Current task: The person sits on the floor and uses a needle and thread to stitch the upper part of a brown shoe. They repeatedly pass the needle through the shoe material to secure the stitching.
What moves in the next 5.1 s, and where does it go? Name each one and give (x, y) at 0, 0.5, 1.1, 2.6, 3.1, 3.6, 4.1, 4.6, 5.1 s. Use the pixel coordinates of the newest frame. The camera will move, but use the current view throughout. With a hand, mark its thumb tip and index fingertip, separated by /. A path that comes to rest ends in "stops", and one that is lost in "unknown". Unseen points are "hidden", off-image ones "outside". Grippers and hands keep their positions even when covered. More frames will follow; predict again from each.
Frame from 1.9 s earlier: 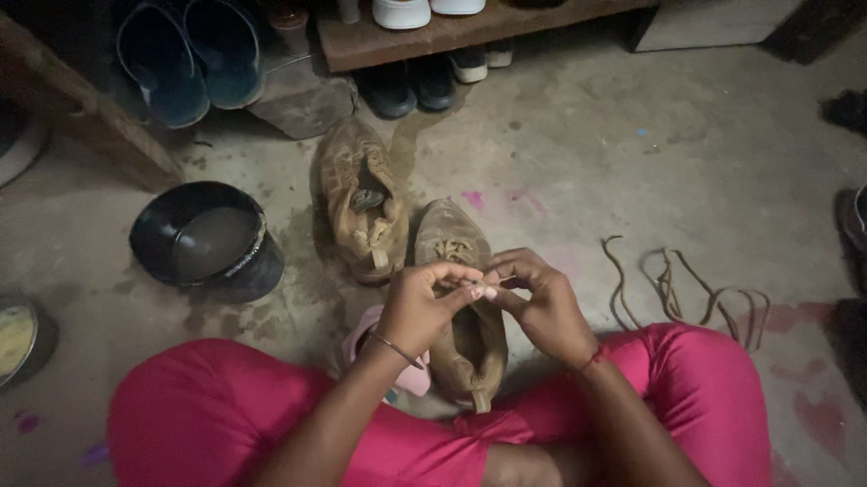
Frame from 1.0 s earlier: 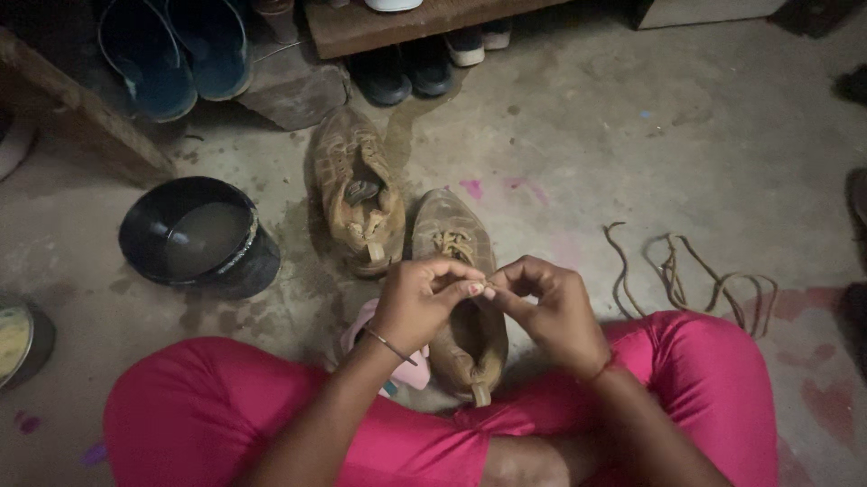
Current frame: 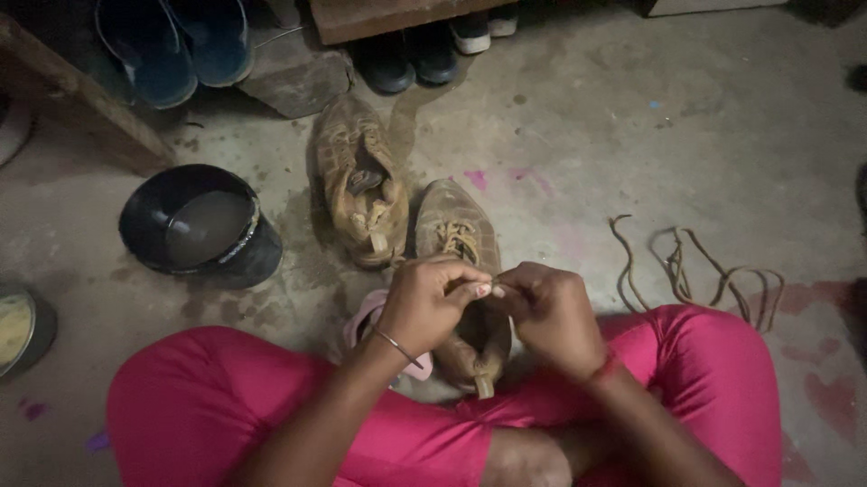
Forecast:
left hand: (486, 288)/(485, 275) (477, 278)/(479, 273) (483, 281)/(486, 270) (481, 268)/(483, 260) (479, 272)/(463, 262) (481, 278)/(467, 267) (478, 267)/(466, 255) (474, 272)/(463, 266) (477, 267)/(474, 255)
right hand: (500, 298)/(494, 287) (493, 291)/(490, 283) (507, 292)/(494, 300) (496, 271)/(503, 262) (493, 269)/(498, 263) (494, 273)/(492, 271) (498, 272)/(500, 270) (492, 279)/(495, 274) (495, 269)/(497, 267)

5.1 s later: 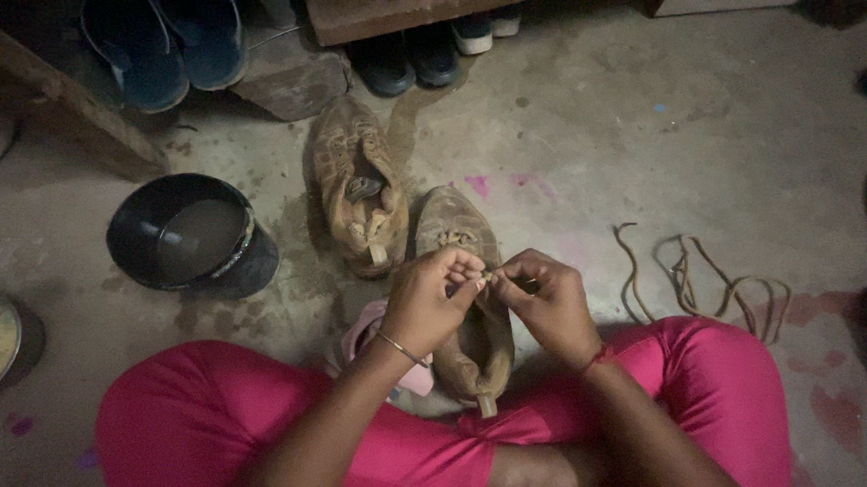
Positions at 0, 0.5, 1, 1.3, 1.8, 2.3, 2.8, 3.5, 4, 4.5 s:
left hand: (480, 280)/(476, 267) (482, 288)/(481, 282) (480, 283)/(477, 277) (480, 285)/(478, 280) (481, 286)/(480, 282) (480, 293)/(472, 289) (479, 292)/(471, 286) (481, 294)/(480, 287) (478, 286)/(477, 279) (479, 287)/(474, 284)

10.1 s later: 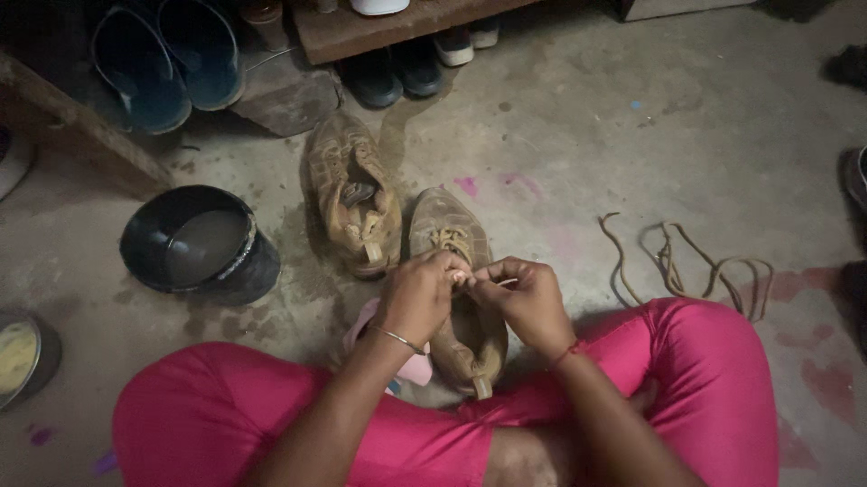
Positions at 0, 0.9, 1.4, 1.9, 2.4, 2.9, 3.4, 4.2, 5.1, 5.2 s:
left hand: (456, 270)/(464, 269) (462, 277)/(462, 274) (461, 280)/(459, 277) (460, 283)/(455, 281) (469, 287)/(460, 281) (471, 304)/(460, 290) (468, 293)/(466, 284) stops
right hand: (475, 283)/(477, 282) (490, 274)/(490, 267) (477, 280)/(479, 278) (475, 287)/(477, 275) (480, 289)/(486, 279) (482, 292)/(491, 285) (484, 290)/(488, 288) (483, 290)/(486, 280) (484, 293)/(492, 287) (484, 293)/(490, 286)

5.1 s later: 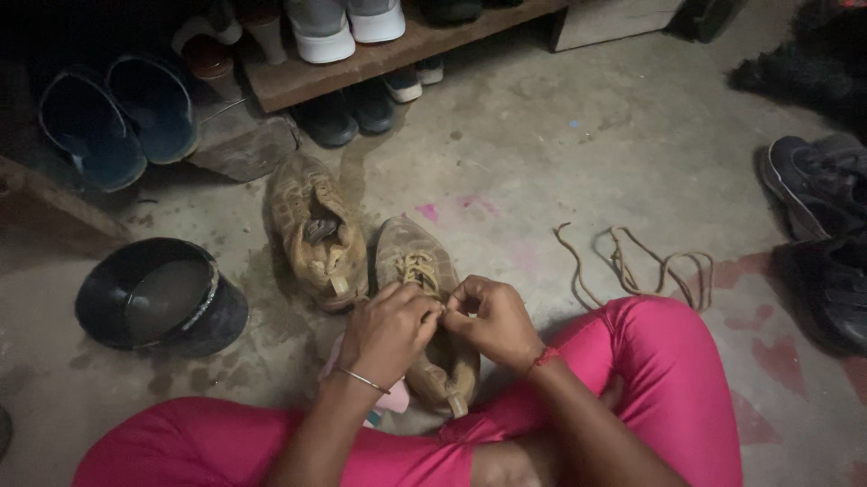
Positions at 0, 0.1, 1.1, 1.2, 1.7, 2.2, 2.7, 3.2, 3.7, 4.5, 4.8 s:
left hand: (434, 316)/(433, 309) (433, 315)/(430, 309) (436, 320)/(430, 311) (437, 322)/(431, 314) (432, 315)/(432, 304) (436, 336)/(438, 315) (437, 315)/(434, 303) (435, 315)/(434, 298) (432, 315)/(433, 304) (437, 311)/(439, 297) (437, 309)/(441, 294)
right hand: (450, 316)/(457, 310) (449, 316)/(455, 309) (471, 293)/(473, 293) (475, 292)/(476, 291) (456, 316)/(455, 303) (453, 322)/(451, 307) (451, 312)/(451, 308) (451, 311)/(447, 309) (456, 311)/(450, 313) (453, 305)/(446, 316) (451, 299)/(446, 313)

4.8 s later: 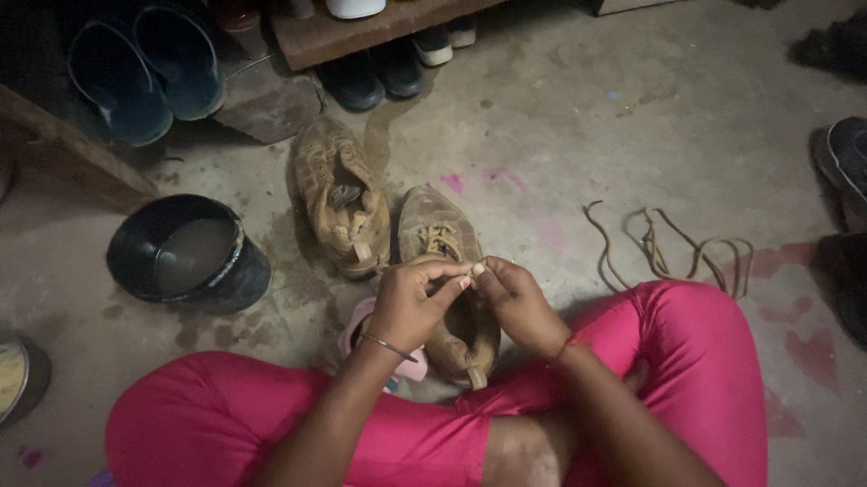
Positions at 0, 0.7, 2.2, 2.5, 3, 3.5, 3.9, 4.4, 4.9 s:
left hand: (465, 280)/(469, 266) (461, 277)/(463, 265) (457, 279)/(461, 268) (457, 282)/(461, 270) (457, 280)/(462, 269) (458, 275)/(438, 261) (454, 269)/(437, 258) (452, 275)/(447, 256) (455, 285)/(451, 281)
right hand: (478, 272)/(472, 286) (478, 277)/(481, 275) (471, 278)/(475, 276) (472, 282)/(475, 278) (474, 276)/(476, 260) (465, 283)/(467, 271) (465, 277)/(470, 268) (466, 278)/(475, 276) (473, 282)/(476, 278)

